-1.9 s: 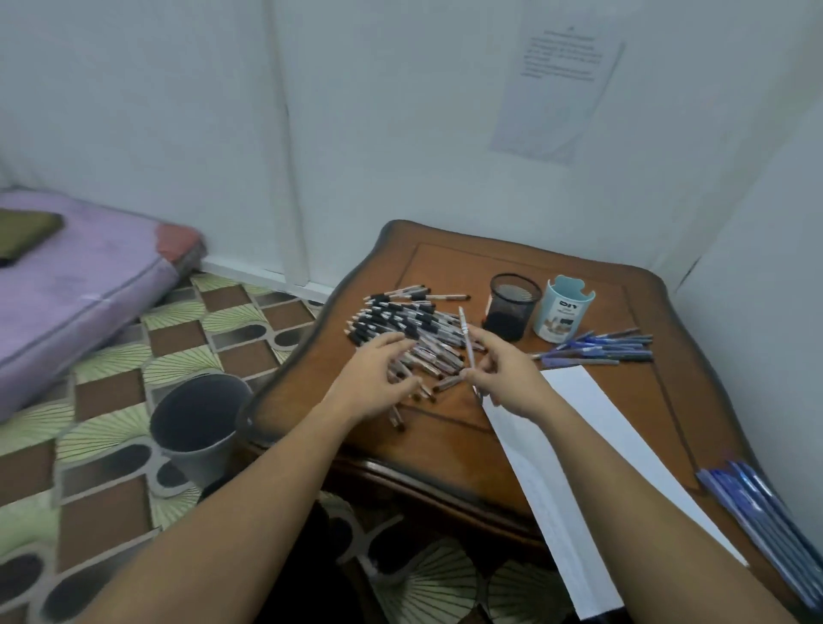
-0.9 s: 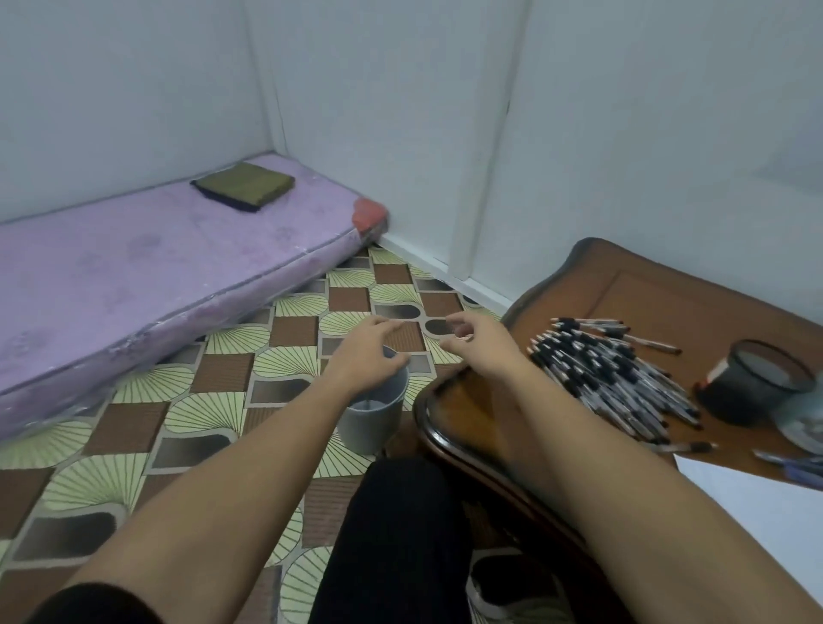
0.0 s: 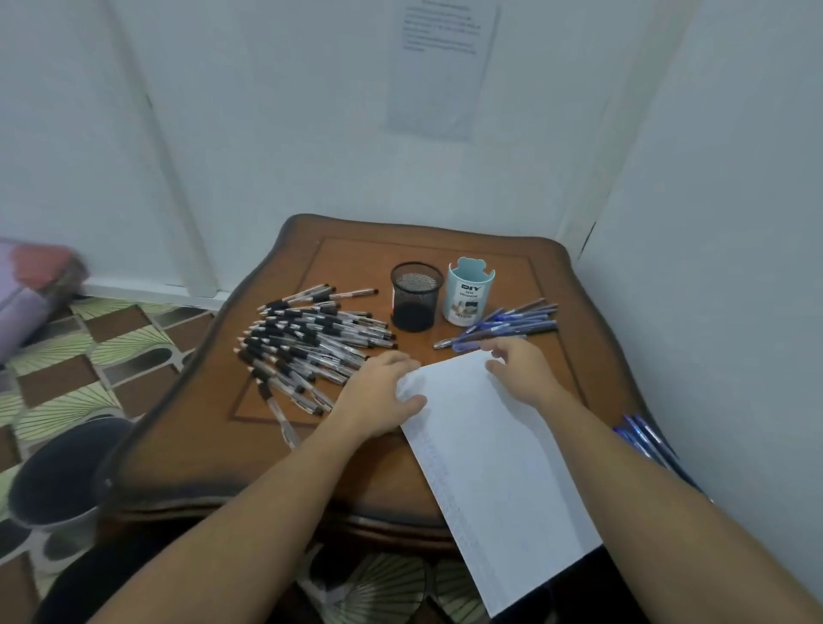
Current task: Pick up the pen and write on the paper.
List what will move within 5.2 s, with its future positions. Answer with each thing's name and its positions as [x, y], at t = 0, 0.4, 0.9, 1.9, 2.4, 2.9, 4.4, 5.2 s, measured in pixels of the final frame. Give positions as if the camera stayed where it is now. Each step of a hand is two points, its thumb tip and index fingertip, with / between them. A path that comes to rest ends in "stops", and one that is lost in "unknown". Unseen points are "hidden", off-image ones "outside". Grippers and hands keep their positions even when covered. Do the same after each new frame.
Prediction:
blue ballpoint pen: [486, 342] [489, 348] [513, 375] [529, 404] [504, 435] [499, 453] stops
translucent blue pen cap: [464, 346] [466, 353] [470, 367] [463, 376] stops
left hand: [427, 392]/[420, 358] [425, 417]/[414, 380] [424, 417]/[414, 377] [429, 443]/[408, 388] [427, 441]/[402, 386] [426, 445]/[407, 392] stops
right hand: [488, 363]/[479, 347] [478, 349]/[472, 339] [484, 360]/[484, 364] [493, 393]/[485, 393] [467, 446]/[458, 452] [464, 460]/[473, 473] stops

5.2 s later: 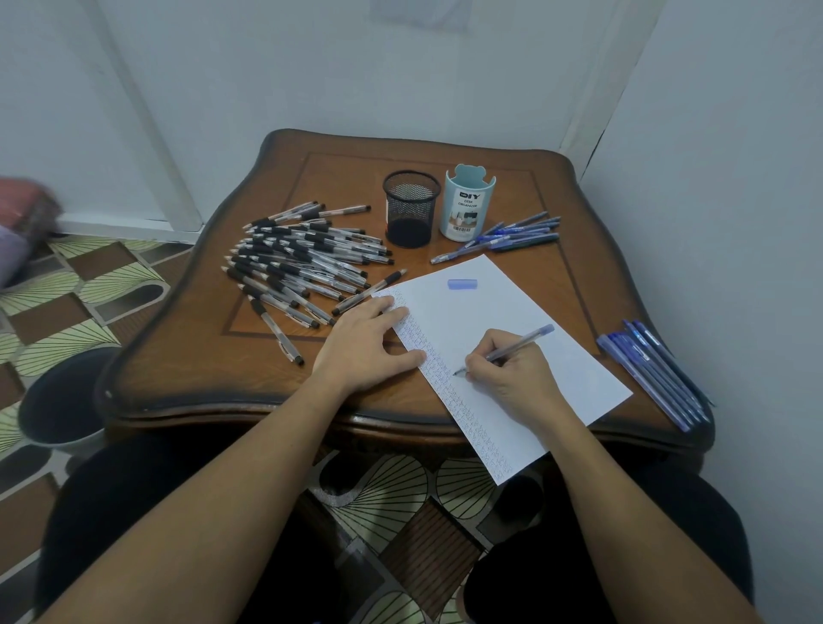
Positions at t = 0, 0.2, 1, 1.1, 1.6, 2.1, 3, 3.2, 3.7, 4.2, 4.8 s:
blue ballpoint pen: [504, 350] [506, 349] [480, 280] [479, 282] [446, 317] [482, 301] [453, 307] [439, 314] [584, 300] [650, 353] hidden
translucent blue pen cap: [463, 284] [463, 284] [463, 284] [458, 282] [413, 319] [403, 303] [405, 305] [405, 305] [565, 279] [638, 332] hidden
left hand: [427, 350]/[406, 304] [426, 349]/[406, 305] [425, 348]/[406, 302] [425, 348]/[406, 300] [403, 314]/[406, 310] [387, 299]/[399, 301] [389, 302]/[401, 315] [389, 299]/[401, 303] [412, 332]/[406, 312] stops
right hand: [468, 361]/[479, 374] [469, 361]/[478, 375] [476, 286]/[466, 260] [471, 281]/[467, 272] [419, 326]/[414, 308] [463, 297]/[458, 299] [448, 298]/[442, 305] [444, 317]/[439, 310] [601, 320]/[584, 299] [666, 370]/[648, 358] [512, 278]/[499, 267]

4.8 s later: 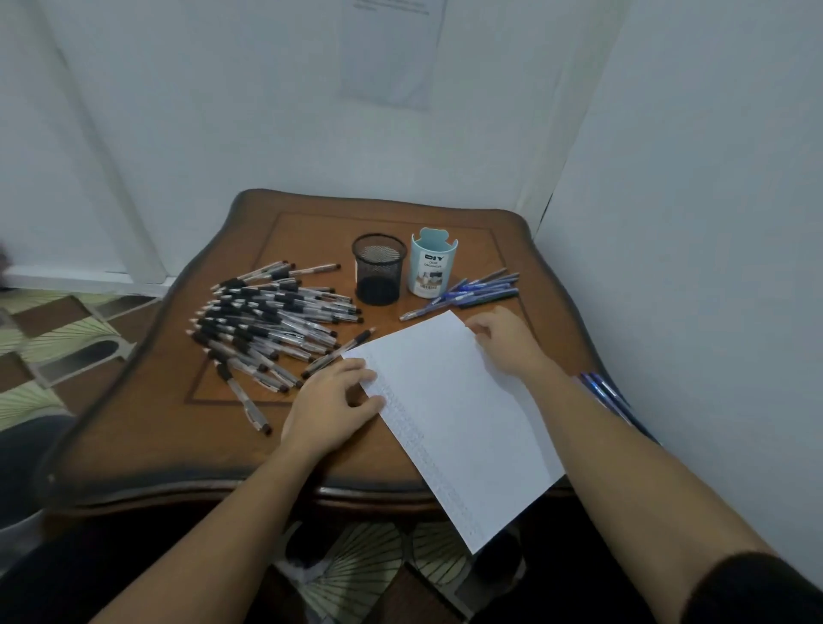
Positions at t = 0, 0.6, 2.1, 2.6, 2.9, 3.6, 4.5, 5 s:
clear-barrel blue pen: [431, 309] [428, 302] [480, 392] [465, 400] stops
clear pen cap: [410, 315] [406, 304] [415, 352] stops
left hand: [383, 393]/[376, 370] [384, 391]/[376, 368] [380, 390]/[374, 368] [396, 403]/[380, 367] stops
right hand: [478, 335]/[465, 324] [418, 300]/[414, 302] [447, 397]/[437, 403] [432, 418]/[434, 422] [433, 422]/[439, 428] stops

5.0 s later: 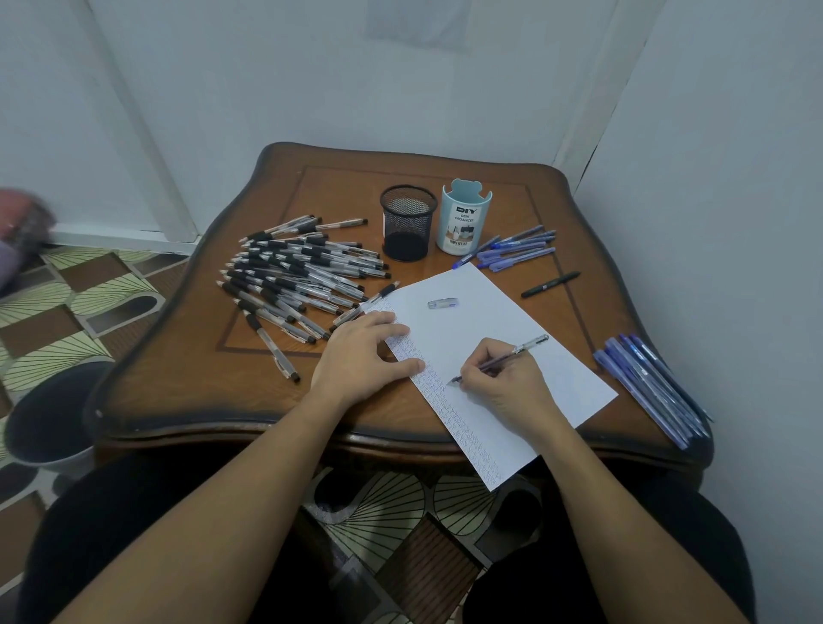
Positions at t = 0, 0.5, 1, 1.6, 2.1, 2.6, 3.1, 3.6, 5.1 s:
clear-barrel blue pen: [499, 359] [519, 338] [465, 303] [451, 326] [481, 321] [451, 321] [442, 330] [570, 314] hidden
clear pen cap: [442, 304] [442, 304] [439, 301] [410, 329] [404, 321] [406, 324] [406, 325] [548, 291] hidden
solid black pen: [550, 284] [550, 284] [550, 284] [550, 284] [550, 284] [550, 284] [550, 284] [550, 284] [531, 284]
left hand: [424, 356]/[408, 323] [423, 357]/[409, 323] [423, 357]/[409, 321] [394, 326]/[402, 327] [389, 318]/[394, 319] [389, 320]/[402, 316] [388, 318]/[399, 315] [414, 353]/[406, 326] [415, 350]/[408, 330]
right hand: [465, 373]/[471, 381] [488, 327]/[477, 332] [452, 300]/[445, 295] [423, 324]/[417, 316] [458, 315]/[454, 321] [458, 307]/[427, 316] [452, 332]/[446, 323] [592, 329]/[577, 321] [523, 283]/[522, 283]

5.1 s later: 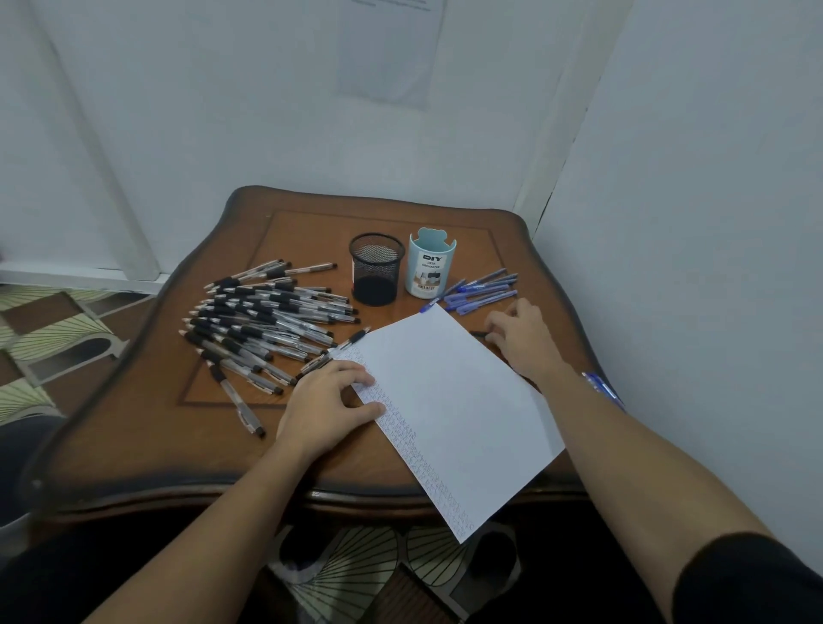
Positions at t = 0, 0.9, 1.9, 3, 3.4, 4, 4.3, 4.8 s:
solid black pen: [494, 333] [466, 401] [464, 416] [465, 414] [477, 396] [435, 366] [384, 344] [119, 348]
left hand: [384, 399]/[376, 378] [383, 402]/[375, 380] [385, 400]/[375, 379] [385, 401]/[375, 380] [384, 402]/[375, 380] [381, 399]/[376, 377] [343, 373]/[340, 339] [33, 403]/[26, 368]
right hand: [487, 327]/[487, 327] [453, 380]/[446, 398] [436, 425]/[434, 438] [437, 424]/[435, 438] [445, 392]/[440, 410] [415, 375]/[417, 344] [373, 351]/[377, 297] [101, 355]/[110, 316]

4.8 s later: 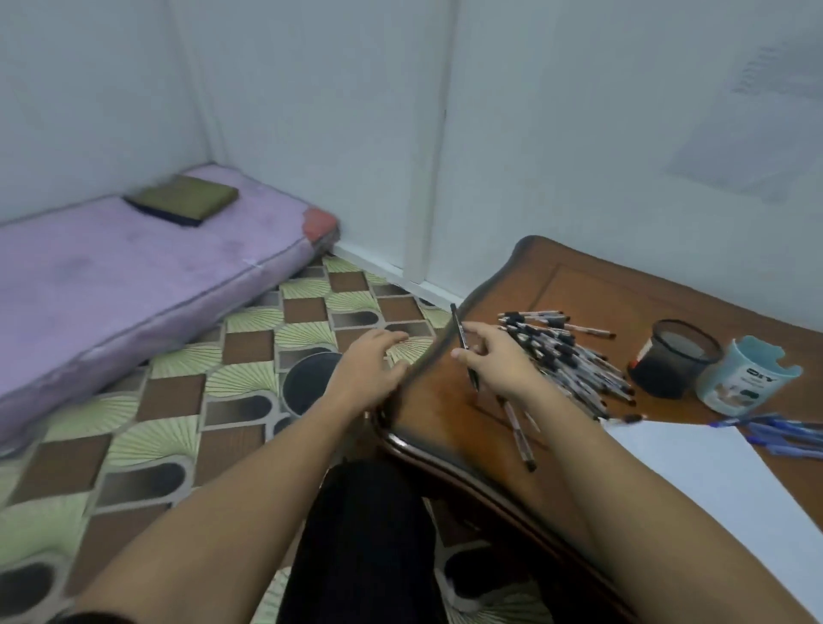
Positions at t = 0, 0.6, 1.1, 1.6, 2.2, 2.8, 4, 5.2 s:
blue ballpoint pen: outside outside outside outside outside [822, 523] [787, 567] [797, 579]
translucent blue pen cap: [793, 455] [793, 455] [793, 455] [793, 455] [783, 466] [740, 478] [746, 482] [746, 482]
left hand: [406, 362]/[407, 336] [378, 349]/[375, 319] [604, 408]/[607, 378] [677, 492]/[668, 458] [672, 494]/[654, 452] [712, 548]/[661, 448] [682, 536]/[649, 448] [686, 538]/[648, 450]
right hand: [452, 348]/[459, 320] [401, 329]/[409, 308] [650, 403]/[656, 380] [807, 471]/[783, 443] [774, 458]/[783, 470] [748, 476]/[767, 490] [724, 556]/[721, 558] [727, 562]/[747, 585]

